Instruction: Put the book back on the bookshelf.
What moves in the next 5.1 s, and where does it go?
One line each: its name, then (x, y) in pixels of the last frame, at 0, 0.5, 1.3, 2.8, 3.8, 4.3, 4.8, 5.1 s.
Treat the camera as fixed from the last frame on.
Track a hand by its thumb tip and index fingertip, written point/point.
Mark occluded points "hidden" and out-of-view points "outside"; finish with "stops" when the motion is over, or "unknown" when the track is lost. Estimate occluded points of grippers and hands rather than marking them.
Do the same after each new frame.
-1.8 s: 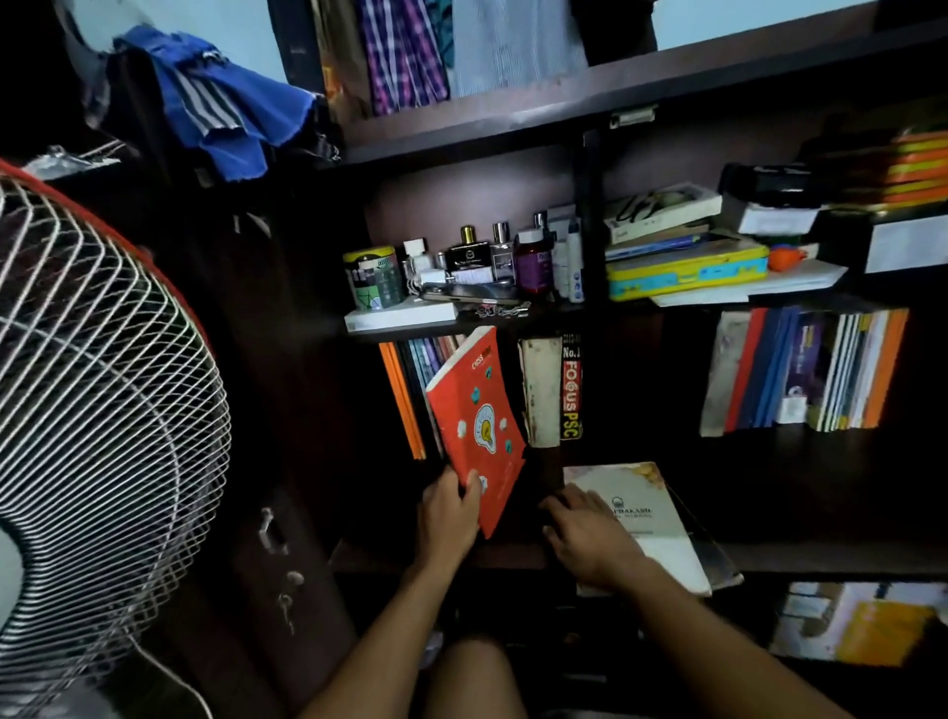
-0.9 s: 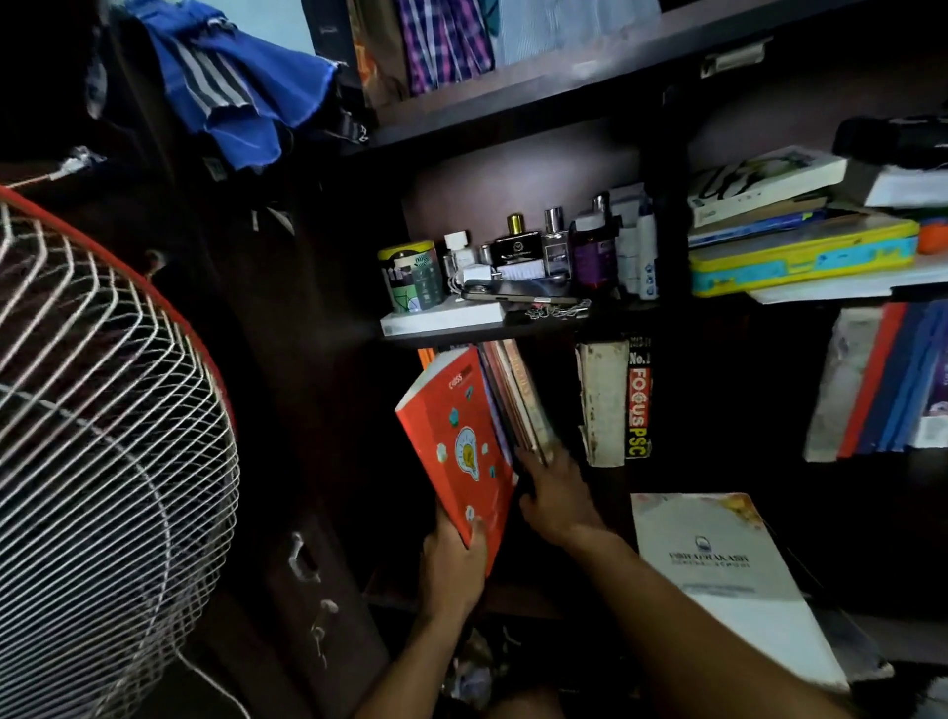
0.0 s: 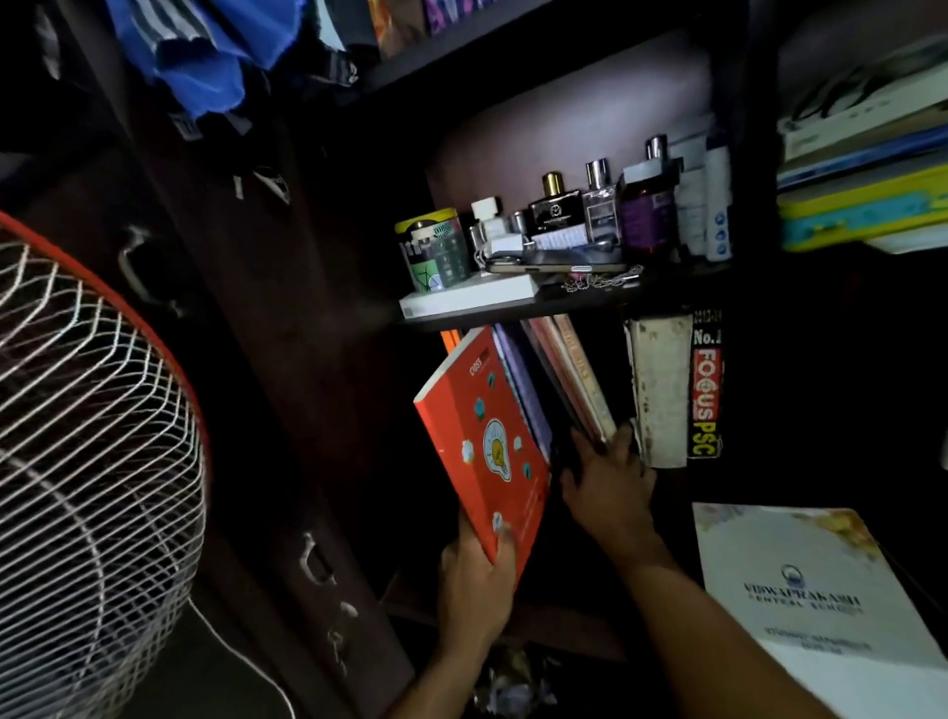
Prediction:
red book with lightbulb cover: (486, 449) (502, 447) (530, 388) (579, 427) stops
white school handbook: (812, 611) (812, 611) (812, 611) (878, 610) (915, 615) outside outside outside
black Malayalam dictionary: hidden hidden hidden hidden outside (947, 482) (851, 374) outside
left hand: (508, 518)/(479, 493) (526, 516)/(501, 489) (546, 449)/(522, 415) (809, 624)/(777, 561) (886, 613)/(847, 525) (909, 680)/(914, 596) (920, 578)/(852, 513) outside
right hand: (566, 471)/(580, 426) (557, 465)/(587, 428) (587, 475)/(595, 447) (912, 604)/outside outside outside outside outside

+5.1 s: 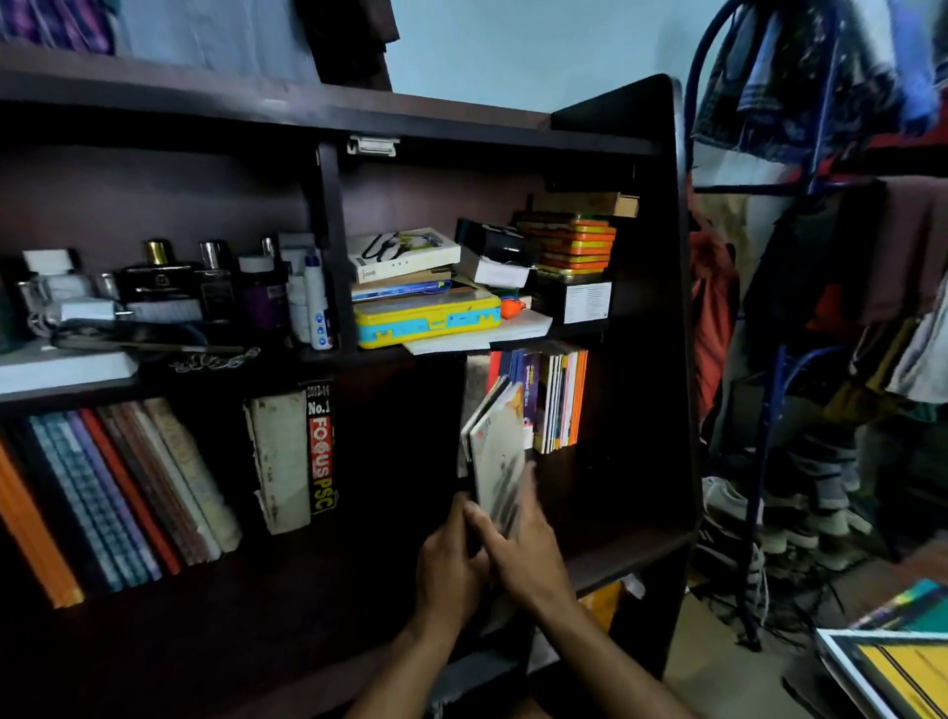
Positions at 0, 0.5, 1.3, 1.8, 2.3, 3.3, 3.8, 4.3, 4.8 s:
white school handbook: (499, 452) (557, 448) (540, 449) (473, 470) (498, 436) (461, 404) (462, 407) (462, 407) hidden
black Malayalam dictionary: (477, 418) (531, 438) (506, 445) (458, 487) (441, 522) (441, 522) (441, 521) (473, 441) (463, 405)
thick book with worn grey spine: (474, 383) (474, 383) (447, 406) (435, 397) (410, 402) (419, 399) stops
left hand: (500, 536)/(483, 506) (502, 515)/(505, 458) (454, 457)/(442, 413) (434, 441)/(422, 391) (442, 434)/(427, 387) (442, 440)/(411, 388) (437, 451)/(417, 390) (430, 450)/(416, 390) (442, 441)/(420, 389)
right hand: (468, 505)/(526, 456) (509, 475)/(502, 465) (493, 489)/(498, 464) (503, 507)/(496, 466) (522, 445)/(507, 443) (473, 451)/(471, 441) (475, 562)/(447, 503) (496, 460)/(486, 436) (469, 434)/(470, 424)

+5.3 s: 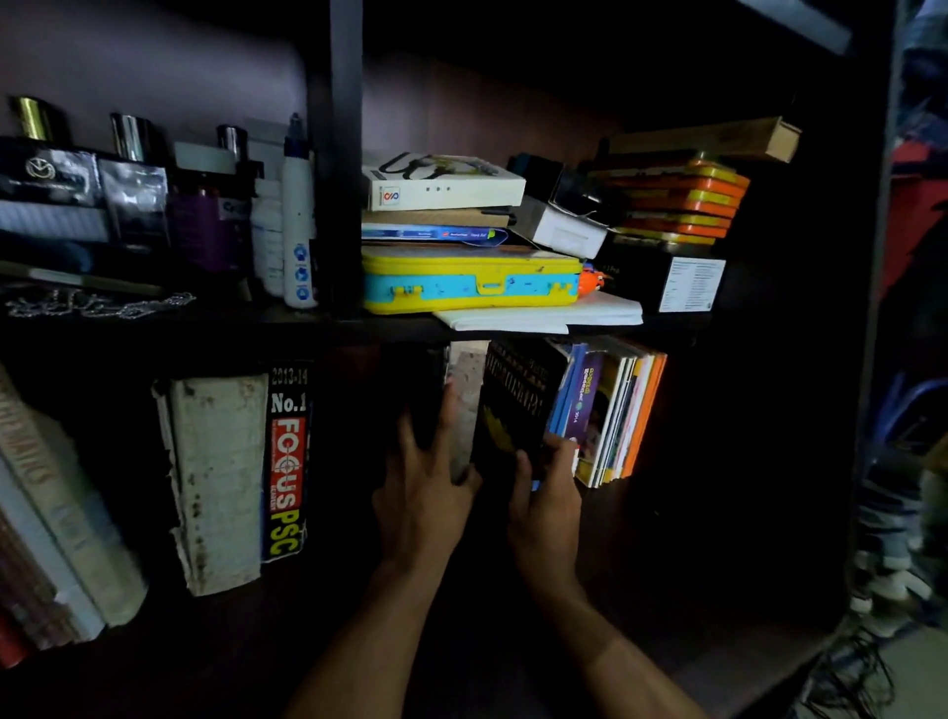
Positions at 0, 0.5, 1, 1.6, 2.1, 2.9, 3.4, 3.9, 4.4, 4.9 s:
yellow booklet with phone picture: hidden hidden hidden outside outside outside outside (594, 620) (575, 604) (602, 585)
white and pink Akira booklet: hidden hidden hidden hidden hidden hidden hidden hidden (502, 639) (437, 693)
English grammar book with black back cover: hidden hidden hidden hidden hidden hidden hidden (571, 617) (475, 626) (277, 702)
thick book with worn grey spine: (464, 403) (489, 410) (500, 412) (505, 420) stops
left hand: (485, 471)/(445, 383) (501, 469)/(464, 385) (480, 453)/(441, 410) (544, 505)/(530, 466) outside outside outside (649, 672)/(588, 610) (505, 669)/(499, 606) outside/(374, 706)
right hand: (519, 455)/(528, 444) (513, 463)/(516, 433) (488, 481)/(511, 423) (572, 574)/(569, 510) outside outside outside (704, 710)/(697, 680) (673, 674)/(672, 666) (729, 673)/(715, 645)

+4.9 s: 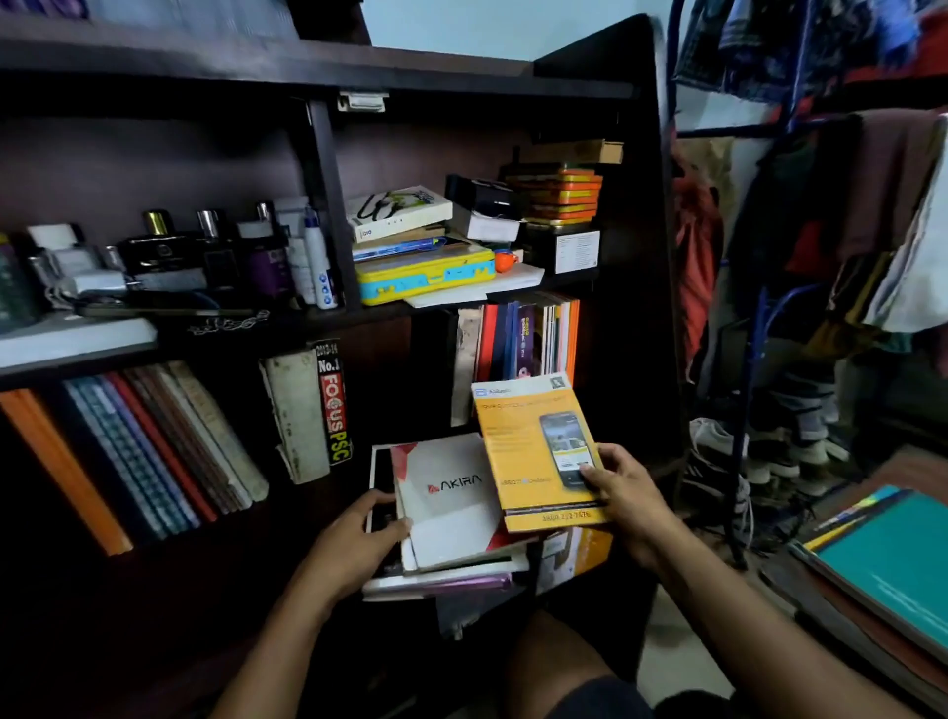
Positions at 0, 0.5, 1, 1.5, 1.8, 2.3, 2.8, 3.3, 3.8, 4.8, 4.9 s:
yellow booklet with phone picture: (539, 452) (484, 431) (511, 373) (511, 368) (494, 368) (488, 357) (488, 353) (477, 345) (478, 335) stops
white and pink Akira booklet: (452, 501) (452, 501) (452, 501) (452, 501) (452, 501) (452, 501) (452, 501) (452, 501) (422, 517) (451, 404) (459, 402)
thick book with worn grey spine: (465, 365) (465, 365) (465, 365) (467, 351) (447, 355) (444, 350) (448, 351) (460, 347) (463, 330) stops
left hand: (409, 520)/(403, 504) (463, 443)/(446, 418) (490, 436)/(516, 417) (471, 403)/(477, 361) (456, 400)/(461, 361) (454, 409)/(454, 362) (458, 409)/(458, 365) (454, 392)/(454, 378) (424, 476)/(421, 444) (442, 362)/(429, 350) (450, 357)/(440, 347)
right hand: (582, 466)/(578, 456) (528, 443)/(529, 425) (518, 424)/(515, 396) (515, 420)/(517, 404) (505, 422)/(508, 398) (499, 407)/(507, 377) (491, 417)/(497, 381) (475, 434)/(474, 394) (464, 447)/(469, 396) (454, 440)/(474, 388) (460, 434)/(482, 376)

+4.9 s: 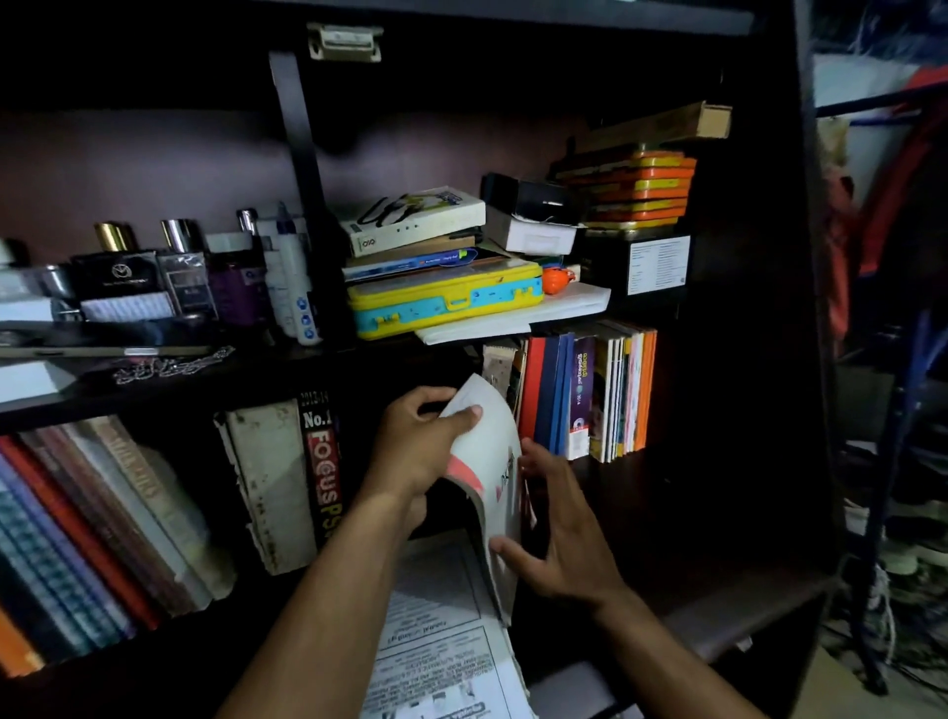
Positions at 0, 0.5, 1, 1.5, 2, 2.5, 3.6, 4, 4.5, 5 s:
white and pink Akira booklet: (489, 477) (571, 457) (543, 460) (527, 439) (518, 440) (502, 425) (473, 408) stops
worn white printed paperback: (444, 637) (444, 637) (444, 637) (444, 637) (444, 637) (444, 637) (435, 672) (491, 627) (448, 576) (473, 489)
thick book with worn grey spine: (498, 371) (498, 385) (481, 398) (475, 402) (475, 410) (490, 406) (475, 409) stops
left hand: (478, 411)/(464, 396) (526, 412)/(525, 411) (497, 445)/(490, 420) (492, 466)/(491, 420) (457, 443)/(420, 412) (470, 453)/(443, 421) (475, 449)/(479, 452) (441, 545)/(445, 518) (408, 484)/(400, 460) (448, 511)/(421, 431)
right hand: (488, 531)/(523, 439) (566, 494)/(582, 461) (543, 475)/(546, 468) (535, 487)/(553, 449) (555, 494)/(564, 474) (505, 510)/(508, 444) (451, 589)/(470, 543) (520, 545)/(517, 504) (539, 509)/(552, 502) (520, 540)/(497, 491)

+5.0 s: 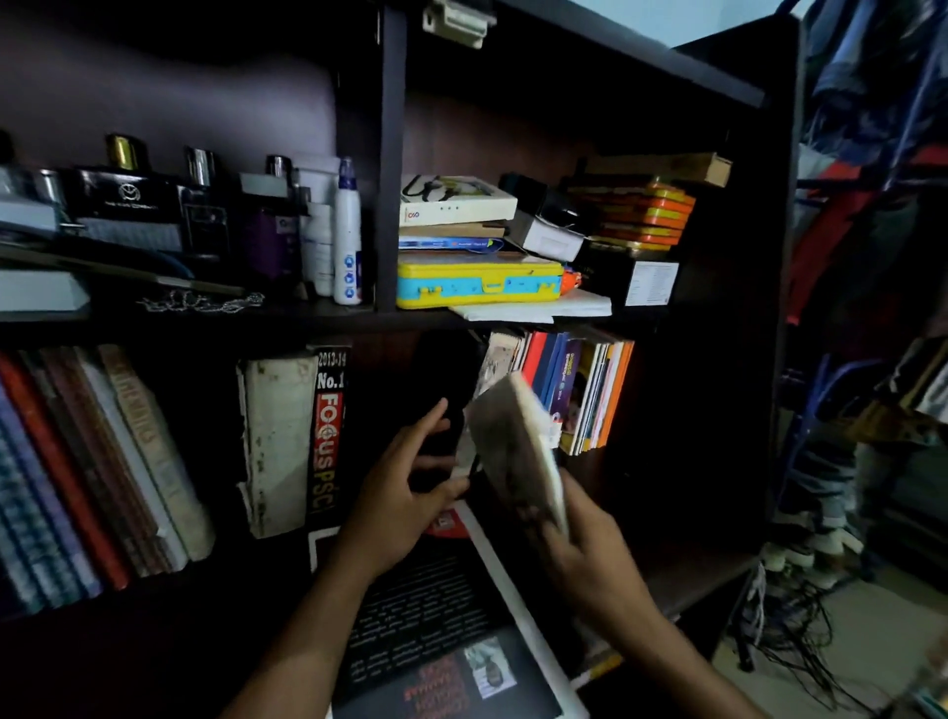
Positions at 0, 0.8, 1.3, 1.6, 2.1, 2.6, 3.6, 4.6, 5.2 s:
worn white printed paperback: (518, 452) (558, 457) (552, 462) (522, 430) (476, 399) (480, 394) (511, 391) stops
English grammar book with black back cover: (432, 630) (432, 630) (432, 630) (432, 630) (432, 630) (432, 630) (458, 566) (562, 550) (106, 544)
thick book with worn grey spine: (490, 374) (492, 395) (456, 378) (430, 384) (422, 389) (452, 399) (498, 392) stops
left hand: (463, 478)/(444, 401) (462, 454)/(468, 420) (447, 469)/(476, 411) (413, 455)/(417, 396) (402, 420)/(365, 361) (437, 432)/(400, 404) (459, 477)/(450, 486) (373, 543)/(368, 492) (91, 686)/(64, 664)
right hand: (534, 507)/(521, 460) (552, 486)/(552, 489) (542, 493)/(542, 486) (530, 469)/(529, 469) (467, 428)/(478, 397) (451, 431)/(478, 413) (454, 538)/(470, 493) (524, 476)/(511, 491) (277, 495)/(272, 476)

